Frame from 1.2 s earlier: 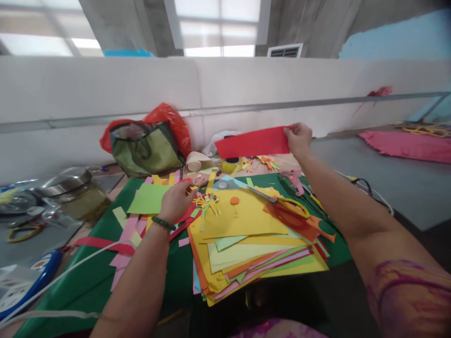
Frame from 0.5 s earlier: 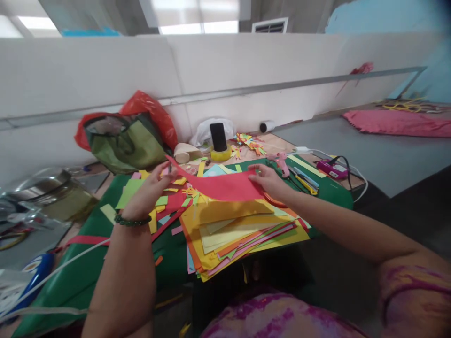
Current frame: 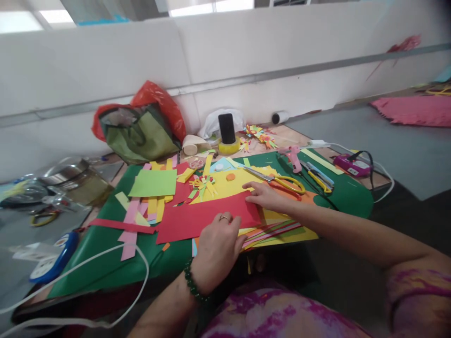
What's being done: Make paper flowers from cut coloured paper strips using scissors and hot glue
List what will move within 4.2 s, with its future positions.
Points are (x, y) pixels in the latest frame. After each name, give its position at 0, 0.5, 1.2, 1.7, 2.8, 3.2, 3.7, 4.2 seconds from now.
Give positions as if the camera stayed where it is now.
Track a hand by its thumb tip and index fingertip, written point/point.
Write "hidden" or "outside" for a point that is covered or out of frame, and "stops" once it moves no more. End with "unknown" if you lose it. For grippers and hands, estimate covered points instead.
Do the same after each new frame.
left hand: (240, 234)/(238, 226) (247, 237)/(237, 225) (226, 233)/(230, 230) (225, 233)/(228, 230) (226, 233)/(227, 231) (226, 232)/(227, 229) (219, 230)/(222, 233) (223, 228)/(221, 235)
right hand: (247, 199)/(241, 189) (247, 231)/(244, 219) (246, 231)/(248, 225) (244, 229)/(247, 225) (247, 228)/(246, 227) (248, 229)/(246, 227) (253, 224)/(249, 226) (255, 220)/(249, 224)

